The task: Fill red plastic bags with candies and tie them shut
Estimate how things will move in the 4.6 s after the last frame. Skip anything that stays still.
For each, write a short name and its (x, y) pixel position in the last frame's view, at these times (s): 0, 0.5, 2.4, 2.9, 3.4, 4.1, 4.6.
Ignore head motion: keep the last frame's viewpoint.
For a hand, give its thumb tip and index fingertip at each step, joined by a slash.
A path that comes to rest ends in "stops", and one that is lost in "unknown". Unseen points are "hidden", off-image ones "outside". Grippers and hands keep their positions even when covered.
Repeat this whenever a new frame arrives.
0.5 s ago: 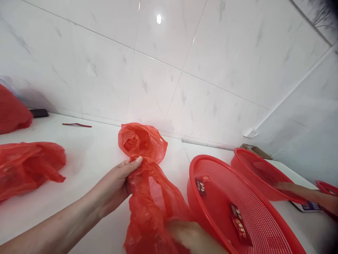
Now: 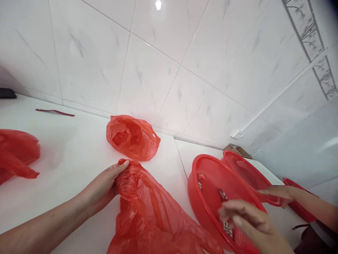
thin red plastic bag: (153, 215) (149, 206) (140, 213) (138, 213) (137, 214) (126, 210) (144, 178)
long dark red candy packet: (226, 212) (224, 213) (142, 200) (142, 200) (142, 200) (142, 200) hidden
small dark red candy packet: (201, 183) (201, 183) (201, 183) (200, 182) (199, 180) (135, 189) hidden
left hand: (130, 162)/(132, 174) (126, 159)/(135, 166) (131, 169)/(136, 170) (132, 168)/(137, 169) (130, 168)/(137, 170) (127, 162)/(133, 163) (111, 133)/(119, 136)
right hand: (227, 213)/(219, 204) (223, 197)/(215, 191) (202, 189)/(200, 179) unknown

